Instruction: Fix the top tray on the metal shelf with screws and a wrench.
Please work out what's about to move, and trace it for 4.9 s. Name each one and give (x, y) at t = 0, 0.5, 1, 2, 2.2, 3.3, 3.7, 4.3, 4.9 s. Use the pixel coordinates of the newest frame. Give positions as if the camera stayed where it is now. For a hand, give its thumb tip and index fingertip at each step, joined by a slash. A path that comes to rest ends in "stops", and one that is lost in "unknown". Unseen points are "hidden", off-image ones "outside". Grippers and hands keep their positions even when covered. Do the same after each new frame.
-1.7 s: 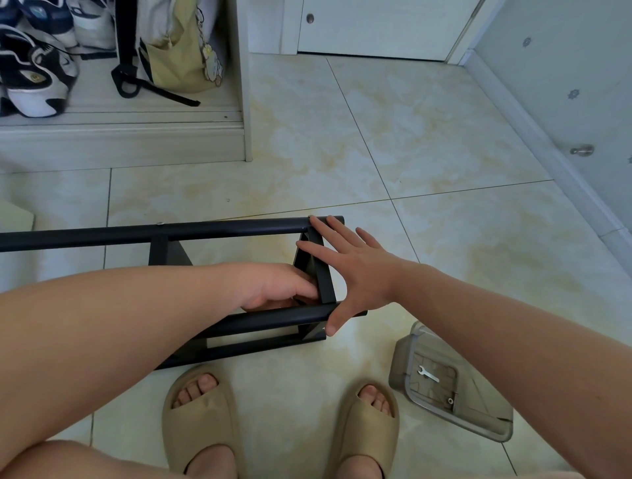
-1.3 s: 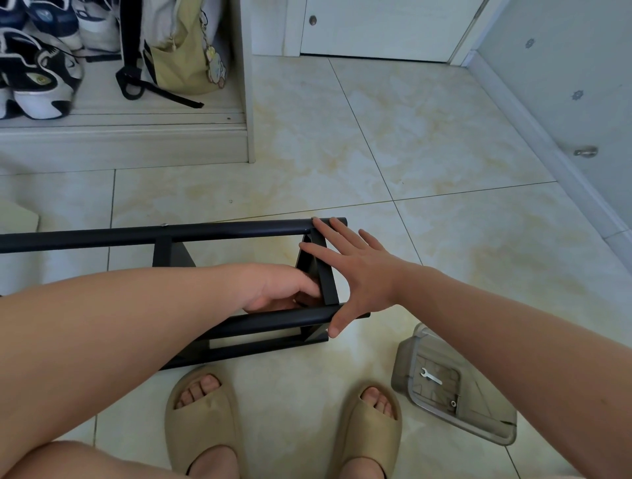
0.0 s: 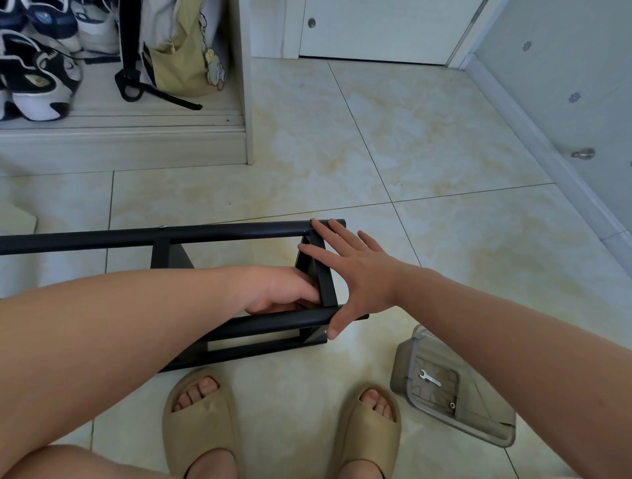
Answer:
black metal shelf: (172, 268) (171, 269) (171, 268) (172, 268) (172, 267) (171, 268) (171, 268) (173, 266) (134, 278)
left hand: (323, 306)/(331, 307) (324, 304)/(329, 308) (316, 307)/(330, 300) (318, 307)/(329, 306) (316, 306)/(330, 303) (320, 303)/(331, 302) (314, 307)/(328, 304) (316, 306)/(325, 309) (272, 299)/(265, 281)
right hand: (325, 336)/(302, 242) (325, 337)/(301, 241) (325, 336)/(302, 242) (325, 336)/(301, 242) (325, 336)/(302, 242) (325, 336)/(301, 242) (325, 336)/(302, 242) (326, 335)/(303, 243) (326, 309)/(303, 259)

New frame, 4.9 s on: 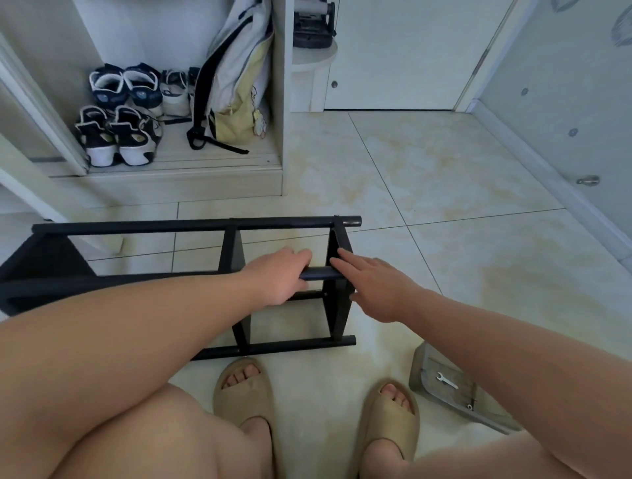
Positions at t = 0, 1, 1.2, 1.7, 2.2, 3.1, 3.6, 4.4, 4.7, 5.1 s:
black metal shelf: (197, 279) (210, 298) (211, 297) (214, 278) (218, 270) (233, 261) stops
left hand: (309, 283)/(303, 270) (307, 228)/(303, 229) (307, 230)/(303, 225) (314, 334)/(306, 327) (311, 320)/(303, 318) (423, 374)/(432, 367) (419, 387)/(418, 377) (425, 379)/(422, 371) (422, 378)/(420, 369) (411, 346)/(410, 339)
right hand: (349, 293)/(331, 256) (325, 249)/(333, 225) (326, 249)/(333, 227) (336, 330)/(335, 292) (354, 321)/(346, 286) (472, 383)/(466, 378) (470, 388)/(466, 382) (475, 398)/(469, 402) (470, 399)/(466, 406) (442, 354)/(437, 351)

